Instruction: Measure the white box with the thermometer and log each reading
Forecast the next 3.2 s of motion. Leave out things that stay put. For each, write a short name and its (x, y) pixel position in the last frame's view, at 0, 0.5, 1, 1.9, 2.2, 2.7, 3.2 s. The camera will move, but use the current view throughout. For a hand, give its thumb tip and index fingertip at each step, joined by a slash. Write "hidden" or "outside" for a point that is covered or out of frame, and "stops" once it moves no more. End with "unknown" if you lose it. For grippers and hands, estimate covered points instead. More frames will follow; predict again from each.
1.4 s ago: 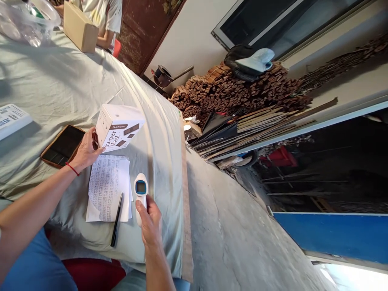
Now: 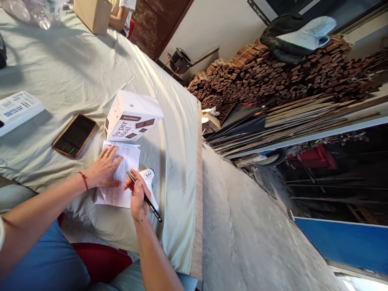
right hand: (139, 181)/(128, 173) (129, 186)/(126, 187) stops

